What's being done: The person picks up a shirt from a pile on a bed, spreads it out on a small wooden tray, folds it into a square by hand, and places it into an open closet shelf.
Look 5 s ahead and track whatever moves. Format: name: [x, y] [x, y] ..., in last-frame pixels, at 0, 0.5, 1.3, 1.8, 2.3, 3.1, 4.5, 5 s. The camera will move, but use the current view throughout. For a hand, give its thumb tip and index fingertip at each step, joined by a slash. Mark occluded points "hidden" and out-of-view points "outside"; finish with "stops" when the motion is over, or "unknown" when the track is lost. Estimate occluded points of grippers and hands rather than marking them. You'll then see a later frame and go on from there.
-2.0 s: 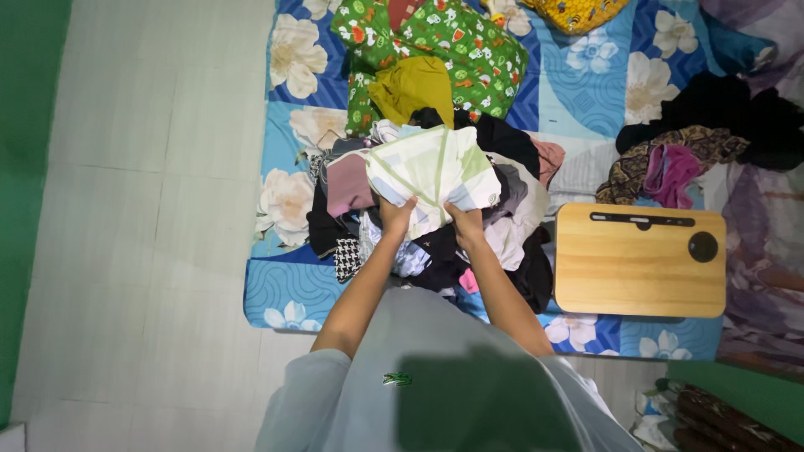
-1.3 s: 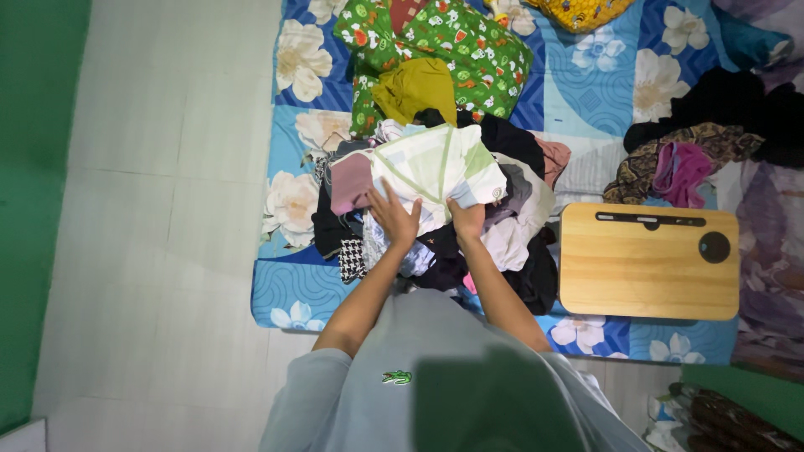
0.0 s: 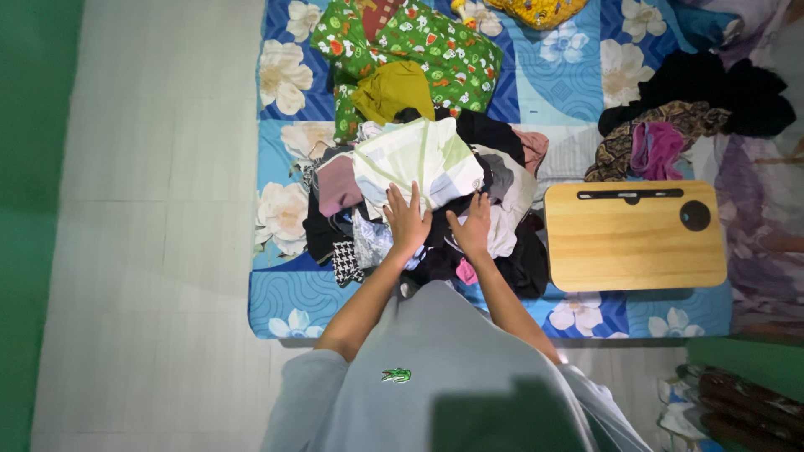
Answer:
green, blue and white checkered shirt: [416, 164] [416, 159] [403, 163] [413, 171] [414, 180] [418, 188] [480, 247] [510, 270]
left hand: [429, 211]/[413, 182] [437, 212]/[420, 182] [429, 209]/[409, 175] [432, 206]/[417, 198] [454, 227]/[446, 226] [428, 196]/[437, 187] [447, 214]/[466, 212] [516, 255]/[497, 190]
right hand: [447, 213]/[478, 192] [445, 214]/[475, 189] [445, 218]/[470, 192] [438, 218]/[452, 193] [446, 207]/[467, 189] [454, 233]/[449, 222] [534, 234]/[526, 224] [513, 242]/[514, 225]

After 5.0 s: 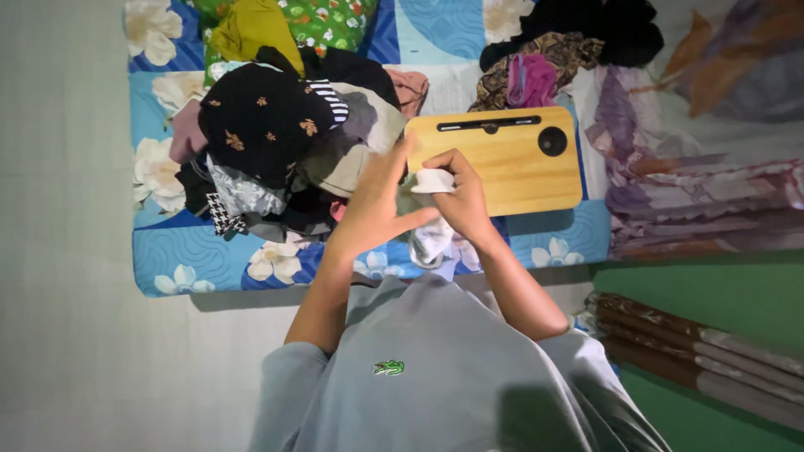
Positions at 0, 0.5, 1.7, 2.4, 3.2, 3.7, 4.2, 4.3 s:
green, blue and white checkered shirt: [430, 216] [421, 220] [435, 210] [446, 215] [431, 217] [427, 192] [433, 183] [430, 173]
left hand: [429, 202]/[401, 129] [429, 198]/[429, 185] [431, 175]/[432, 165] [456, 183]/[466, 164] [440, 189]/[454, 171] [401, 148]/[406, 134] [369, 138]/[367, 129] [360, 117]/[361, 103]
right hand: [432, 186]/[430, 167] [439, 185]/[437, 171] [463, 206]/[458, 195] [507, 178]/[490, 150] [467, 186]/[462, 174] [510, 167]/[499, 140] [527, 131]/[515, 122] [533, 121]/[527, 104]

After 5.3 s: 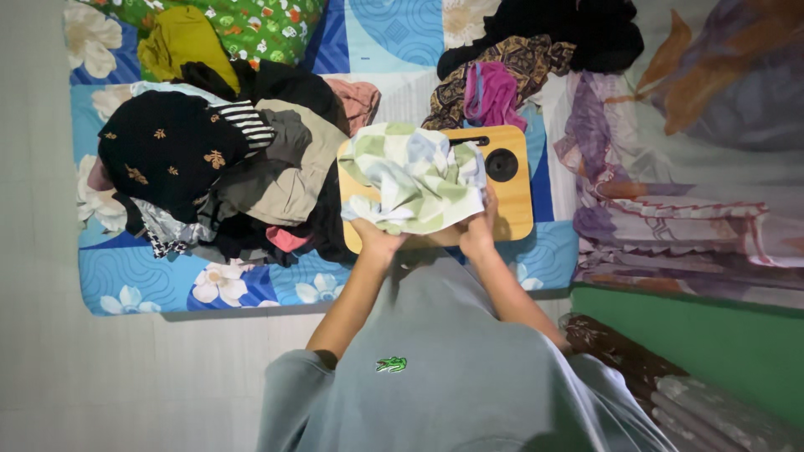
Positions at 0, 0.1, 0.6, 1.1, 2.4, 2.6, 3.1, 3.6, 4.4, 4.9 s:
green, blue and white checkered shirt: [413, 178] [414, 178] [419, 197] [422, 184] [433, 142] [433, 151] [427, 148] [433, 160] [420, 95] [427, 167]
left hand: [354, 193]/[388, 176] [358, 201]/[391, 183] [368, 210]/[397, 204] [381, 189]/[405, 187] [358, 192]/[350, 184] [364, 214]/[357, 203] [331, 181]/[351, 161] [367, 196]/[371, 208] [339, 120]/[331, 105] [389, 217]/[388, 205]
right hand: [474, 200]/[483, 190] [475, 203]/[463, 197] [481, 211]/[448, 227] [490, 190]/[473, 178] [523, 172]/[519, 169] [530, 173]/[527, 173] [506, 182]/[530, 166] [512, 187]/[544, 173] [544, 85]/[541, 79] [542, 152]/[565, 141]

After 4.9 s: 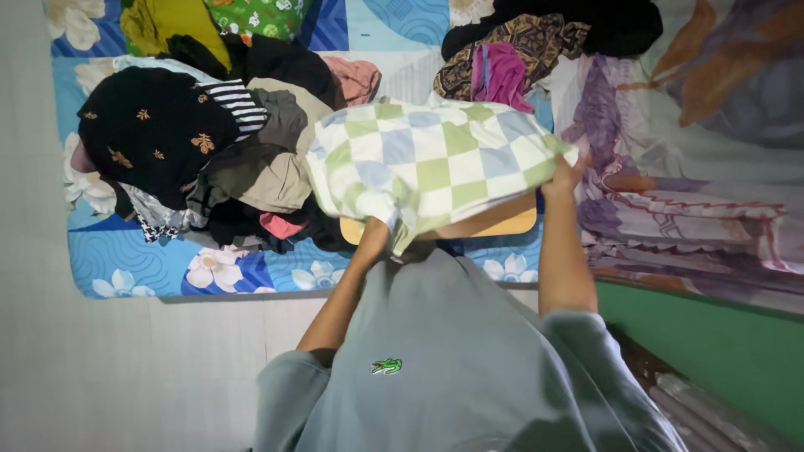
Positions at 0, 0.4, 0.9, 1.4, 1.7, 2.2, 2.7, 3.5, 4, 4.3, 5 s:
green, blue and white checkered shirt: [433, 163] [435, 168] [419, 170] [407, 163] [406, 156] [416, 159] [428, 173] [432, 166] stops
left hand: [393, 215]/[392, 203] [373, 205]/[377, 207] [360, 216]/[378, 219] [381, 218]/[382, 203] [400, 213]/[380, 188] [386, 203]/[374, 186] [397, 205]/[394, 221] [347, 162]/[355, 156] [402, 187]/[382, 182] [397, 204]/[379, 191] [369, 201]/[353, 197]
right hand: [555, 148]/[581, 136] [573, 189]/[583, 194] [538, 184]/[534, 181] [421, 217]/[424, 189] [398, 202]/[400, 197] [398, 205]/[397, 209] [414, 215]/[412, 201] [480, 217]/[473, 215] [491, 183]/[494, 177] [492, 189]/[486, 174] [506, 193]/[511, 184]

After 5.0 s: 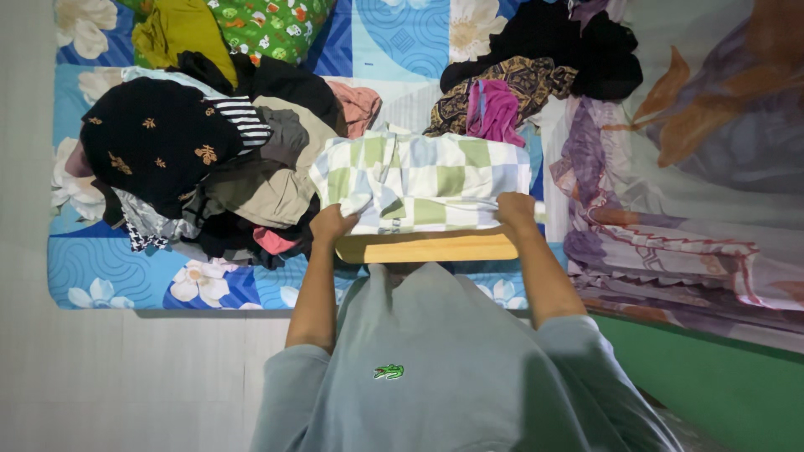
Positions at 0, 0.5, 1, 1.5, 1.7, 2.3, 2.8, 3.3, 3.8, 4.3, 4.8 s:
green, blue and white checkered shirt: [422, 183] [421, 178] [420, 173] [419, 173] [413, 165] [438, 151] [426, 175] [425, 181] [421, 186] [423, 186] [419, 176]
left hand: [359, 219]/[343, 215] [358, 216]/[336, 206] [350, 197]/[343, 204] [358, 188]/[344, 192] [364, 165]/[362, 167] [344, 138]/[336, 136] [342, 206]/[329, 213] [335, 210]/[333, 216] [334, 212]/[324, 219] [346, 213]/[343, 204] [332, 213]/[329, 204]
right hand: [493, 217]/[498, 208] [490, 191]/[504, 190] [503, 201]/[506, 191] [495, 199]/[500, 190] [483, 163]/[483, 159] [532, 151]/[544, 143] [511, 192]/[533, 183] [511, 213]/[532, 197] [521, 214]/[543, 196] [393, 218]/[380, 199] [360, 196]/[358, 187]

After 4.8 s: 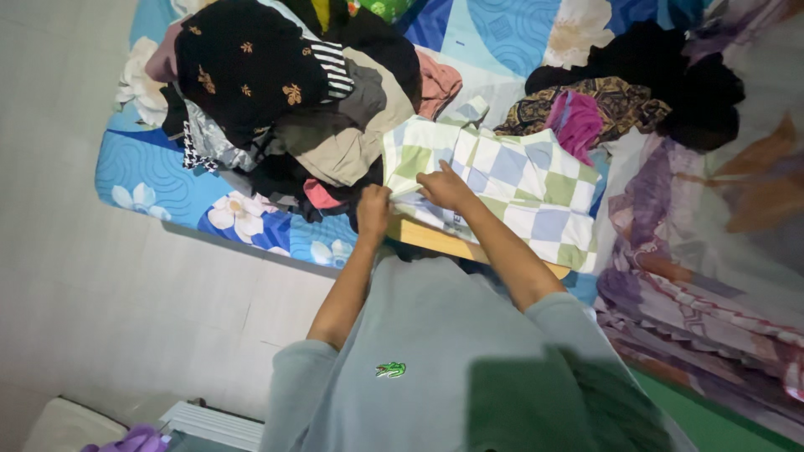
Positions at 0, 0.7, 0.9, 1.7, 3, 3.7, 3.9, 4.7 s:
green, blue and white checkered shirt: [487, 188] [480, 184] [484, 184] [493, 187] [488, 208] [478, 215] stops
left hand: [390, 203]/[390, 194] [388, 197]/[377, 193] [402, 198]/[400, 175] [402, 191]/[402, 185] [411, 212]/[421, 194] [438, 199]/[452, 199] [429, 202]/[449, 196] [429, 208]/[435, 203]
right hand: [422, 193]/[422, 184] [421, 191]/[426, 181] [420, 192]/[421, 183] [475, 178]/[473, 179] [526, 208]/[527, 194] [468, 231]/[481, 215] [468, 233]/[488, 215] [552, 218]/[537, 205]

